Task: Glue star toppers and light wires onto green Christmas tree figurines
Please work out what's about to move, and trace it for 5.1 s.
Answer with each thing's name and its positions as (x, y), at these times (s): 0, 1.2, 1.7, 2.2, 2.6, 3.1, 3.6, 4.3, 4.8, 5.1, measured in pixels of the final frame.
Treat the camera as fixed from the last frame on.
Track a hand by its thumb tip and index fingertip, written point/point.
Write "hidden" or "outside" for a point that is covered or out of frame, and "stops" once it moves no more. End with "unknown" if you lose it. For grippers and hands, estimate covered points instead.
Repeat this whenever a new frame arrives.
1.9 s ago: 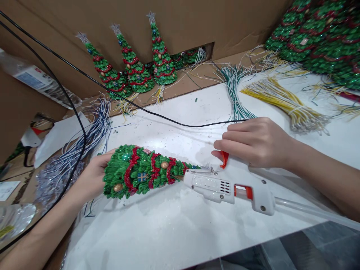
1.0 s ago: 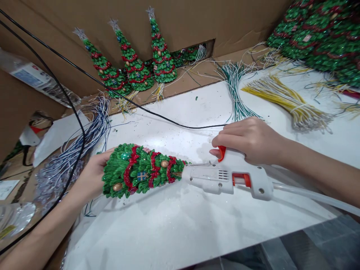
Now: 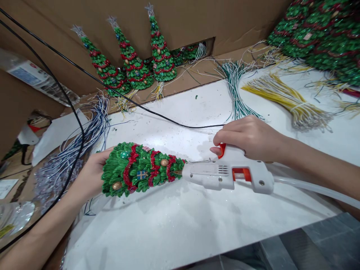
white hot glue gun: (228, 170) (230, 172) (230, 174) (230, 175) (230, 175) (231, 176) (230, 173) (226, 154) (227, 150) (225, 164)
left hand: (126, 169)/(133, 155) (130, 167)/(134, 159) (129, 166)/(135, 156) (131, 167)/(136, 156) (129, 170)/(134, 157) (131, 170)/(136, 156) (134, 170)/(131, 171) (129, 170)/(139, 165) stops
right hand: (220, 142)/(219, 146) (228, 142)/(218, 145) (231, 141)/(220, 146) (220, 144)/(224, 148) (221, 144)/(227, 148) (226, 143)/(223, 148) (220, 147)/(220, 149) (228, 134)/(217, 135) (229, 133)/(215, 132) (223, 141)/(212, 142)

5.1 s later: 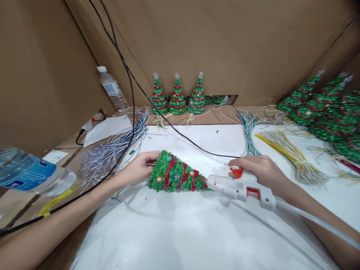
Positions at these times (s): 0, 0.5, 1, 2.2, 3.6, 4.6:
white hot glue gun: (241, 186) (242, 182) (228, 159) (220, 154) stops
left hand: (165, 169)/(171, 168) (164, 170)/(171, 169) (165, 169)/(171, 169) (160, 171)/(169, 169) (169, 177)/(168, 171) (166, 175)/(169, 170)
right hand: (240, 169)/(231, 168) (243, 167)/(233, 164) (246, 161)/(231, 145) (268, 159)/(253, 148) (334, 189)/(333, 194) unknown

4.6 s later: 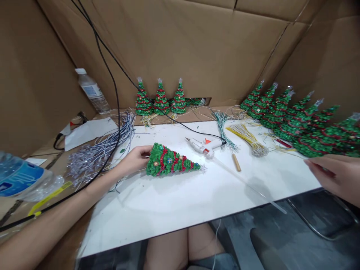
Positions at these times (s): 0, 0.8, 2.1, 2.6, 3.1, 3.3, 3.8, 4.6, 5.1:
green Christmas tree figurine: (169, 162) (169, 163) (160, 167) (160, 167) (159, 164) (160, 163) (161, 163) (161, 164) (156, 164)
yellow and white light wire: hidden hidden (189, 140) (200, 153) (204, 168) (203, 175) (202, 177) (201, 164) (190, 181)
left hand: (159, 163)/(161, 160) (158, 163)/(157, 163) (154, 157)/(148, 176) (151, 159)/(163, 161) (144, 148)/(152, 148) (145, 150)/(152, 150) (146, 153)/(153, 152) (146, 156)/(154, 156) (146, 157)/(154, 157)

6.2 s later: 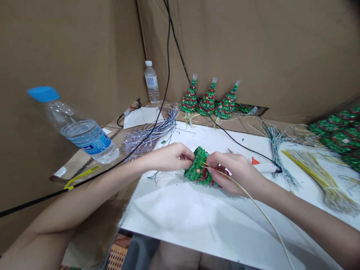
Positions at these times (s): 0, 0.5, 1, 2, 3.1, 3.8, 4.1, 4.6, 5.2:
yellow and white light wire: (253, 201) (243, 210) (240, 211) (236, 207) (244, 206) (246, 199) (238, 186) (227, 182) (210, 174)
right hand: (213, 170)/(210, 171) (216, 175)/(211, 179) (213, 175)/(208, 178) (206, 165)/(204, 169) (209, 171)/(201, 168) (209, 171)/(204, 167) (211, 172)/(208, 170) (216, 175)/(212, 177) (209, 176)/(209, 178)

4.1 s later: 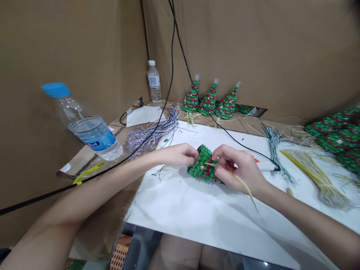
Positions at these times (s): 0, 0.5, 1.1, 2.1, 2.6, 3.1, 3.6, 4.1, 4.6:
green Christmas tree figurine: (205, 166) (206, 165) (206, 166) (211, 168) (213, 168) (212, 168) (210, 167) stops
yellow and white light wire: (241, 181) (230, 177) (214, 170) hidden hidden hidden hidden hidden hidden
wooden-handled awl: (290, 192) (290, 192) (290, 192) (292, 199) (292, 201) (292, 188) (231, 172) (234, 174) (224, 166)
right hand: (215, 168)/(212, 165) (220, 170)/(217, 172) (213, 171)/(213, 173) (241, 163)/(237, 162) (287, 184)/(296, 193) (295, 182)/(301, 191) (249, 176)/(239, 180) (243, 183)/(238, 185) (233, 164)/(225, 168)

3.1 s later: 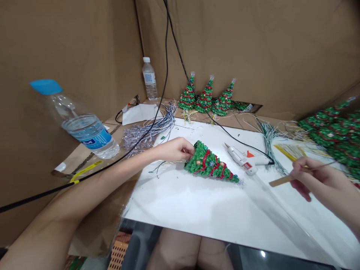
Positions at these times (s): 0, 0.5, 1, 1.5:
wooden-handled awl: (284, 180) (219, 162) (218, 163) (209, 156)
right hand: (287, 174)/(292, 182) (241, 168)/(231, 172) (236, 176)/(230, 177) (227, 158)/(219, 162)

